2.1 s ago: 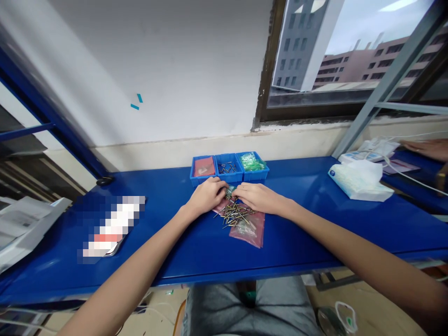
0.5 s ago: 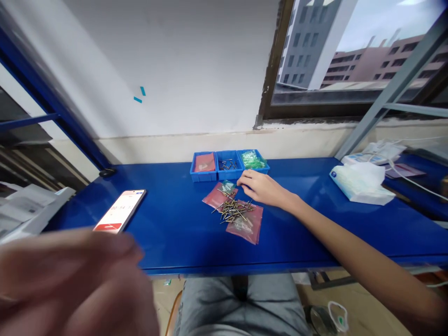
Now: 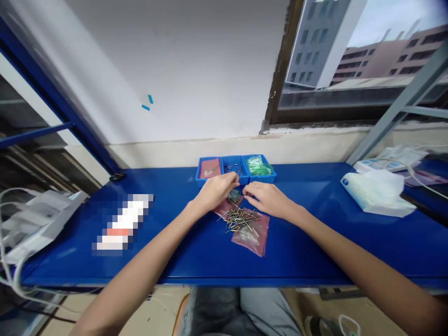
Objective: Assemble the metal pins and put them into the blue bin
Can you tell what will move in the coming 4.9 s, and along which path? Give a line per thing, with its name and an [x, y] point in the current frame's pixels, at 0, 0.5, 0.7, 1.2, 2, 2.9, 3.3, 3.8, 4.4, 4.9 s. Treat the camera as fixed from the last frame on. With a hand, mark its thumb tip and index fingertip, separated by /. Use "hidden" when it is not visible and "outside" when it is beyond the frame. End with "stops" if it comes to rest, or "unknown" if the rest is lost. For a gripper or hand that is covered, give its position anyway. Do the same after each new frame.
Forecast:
metal pin: hidden [237, 189] [239, 186] [239, 184] [233, 184] [238, 187] [236, 190] [235, 190] [236, 190] [235, 173]
right hand: [245, 196]/[244, 197] [242, 189]/[241, 191] [244, 185]/[241, 186] [245, 185]/[244, 184] [238, 186]/[236, 185] [241, 190]/[238, 191] [238, 192]/[239, 196] [238, 193]/[237, 195] [238, 193]/[236, 193] [241, 176]/[238, 178]

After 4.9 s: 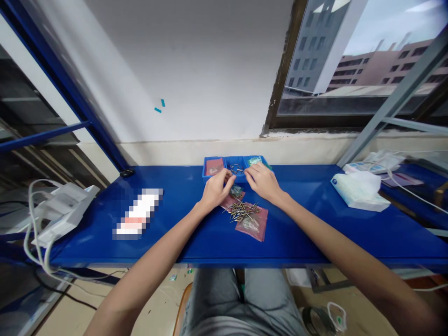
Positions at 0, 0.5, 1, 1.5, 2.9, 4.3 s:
small green plastic parts bag: [237, 191] [237, 191] [237, 191] [234, 190] [237, 178] [239, 177]
left hand: [235, 178]/[234, 178] [229, 184]/[232, 185] [227, 186]/[230, 188] [227, 186]/[230, 187] [233, 181]/[235, 178] [232, 182]/[235, 170]
right hand: [245, 173]/[242, 175] [241, 190]/[236, 191] [244, 193]/[235, 192] [241, 189]/[238, 193] [240, 186]/[239, 181] [240, 180]/[245, 185]

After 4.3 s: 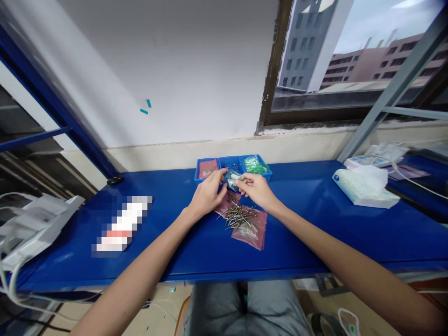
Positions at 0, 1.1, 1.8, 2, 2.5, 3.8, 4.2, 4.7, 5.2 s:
small green plastic parts bag: [233, 179] [233, 179] [234, 178] [236, 178] [265, 152] [255, 162] stops
left hand: [226, 185]/[229, 171] [225, 184]/[230, 169] [227, 183]/[231, 179] [227, 182]/[231, 178] [227, 185]/[233, 182] [224, 185]/[229, 182] [223, 190]/[228, 189] [223, 195]/[227, 194] [224, 194]/[225, 196]
right hand: [234, 182]/[240, 187] [234, 182]/[239, 187] [236, 177]/[236, 173] [236, 182]/[233, 179] [268, 149]/[267, 144] [263, 150]/[259, 151] [238, 194]/[237, 197] [234, 198]/[232, 199] [232, 198]/[232, 199]

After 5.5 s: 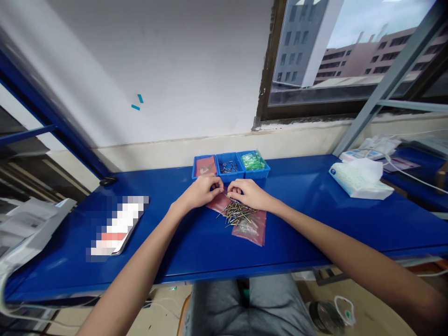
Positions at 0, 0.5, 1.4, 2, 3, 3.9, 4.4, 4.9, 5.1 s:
metal pin: [227, 193] [227, 185] [228, 183] [229, 182] [227, 178] [228, 164] hidden hidden hidden
left hand: [221, 189]/[223, 191] [223, 184]/[226, 180] [231, 188]/[228, 188] [227, 181]/[229, 179] [227, 183]/[229, 185] [216, 174]/[220, 170] [220, 179]/[225, 176] [222, 182]/[226, 180] [222, 182]/[226, 181]
right hand: [229, 194]/[229, 196] [231, 186]/[229, 191] [230, 182]/[231, 184] [232, 183]/[230, 187] [230, 185]/[226, 180] [234, 167]/[232, 165] [234, 198]/[233, 197] [234, 194]/[233, 198] [234, 192]/[233, 197]

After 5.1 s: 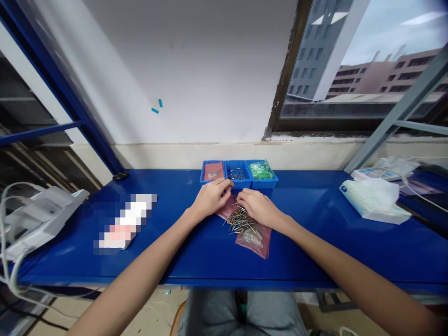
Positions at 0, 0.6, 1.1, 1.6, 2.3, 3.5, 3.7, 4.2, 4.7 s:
metal pin: [237, 202] [239, 194] [237, 191] [238, 190] [240, 189] [241, 188] [239, 190] [239, 190] [242, 177]
left hand: [230, 189]/[234, 188] [237, 196]/[235, 196] [235, 193]/[235, 193] [235, 194]/[235, 194] [237, 192]/[241, 189] [238, 191]/[242, 188] [237, 191]/[238, 190] [238, 191]/[239, 192] [227, 184]/[232, 180]
right hand: [240, 200]/[239, 204] [244, 191]/[241, 196] [244, 190]/[240, 194] [240, 188]/[242, 197] [240, 193]/[240, 195] [240, 191]/[242, 193] [237, 192]/[241, 195] [241, 192]/[239, 194] [247, 177]/[245, 177]

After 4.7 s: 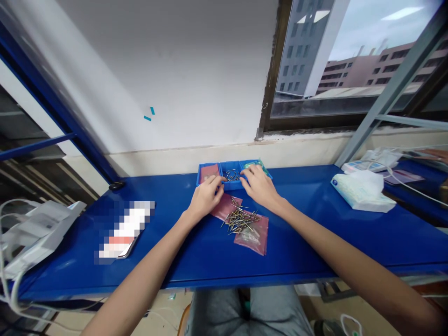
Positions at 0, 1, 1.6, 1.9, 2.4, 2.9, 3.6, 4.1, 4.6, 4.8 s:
metal pin: hidden hidden hidden [235, 199] [233, 200] [233, 192] stops
left hand: [222, 186]/[226, 181] [230, 201]/[234, 201] [229, 200]/[231, 202] [229, 198]/[230, 201] [227, 199]/[227, 201] [232, 193]/[232, 195] [231, 192]/[231, 192] [234, 192]/[235, 191] [230, 190]/[234, 188] [230, 190]/[232, 190]
right hand: [241, 178]/[239, 177] [240, 200]/[240, 203] [240, 199]/[240, 204] [240, 199]/[241, 204] [240, 199]/[241, 204] [235, 194]/[234, 197] [233, 191]/[235, 197] [235, 194]/[234, 197] [235, 192]/[235, 197] [234, 189]/[235, 196]

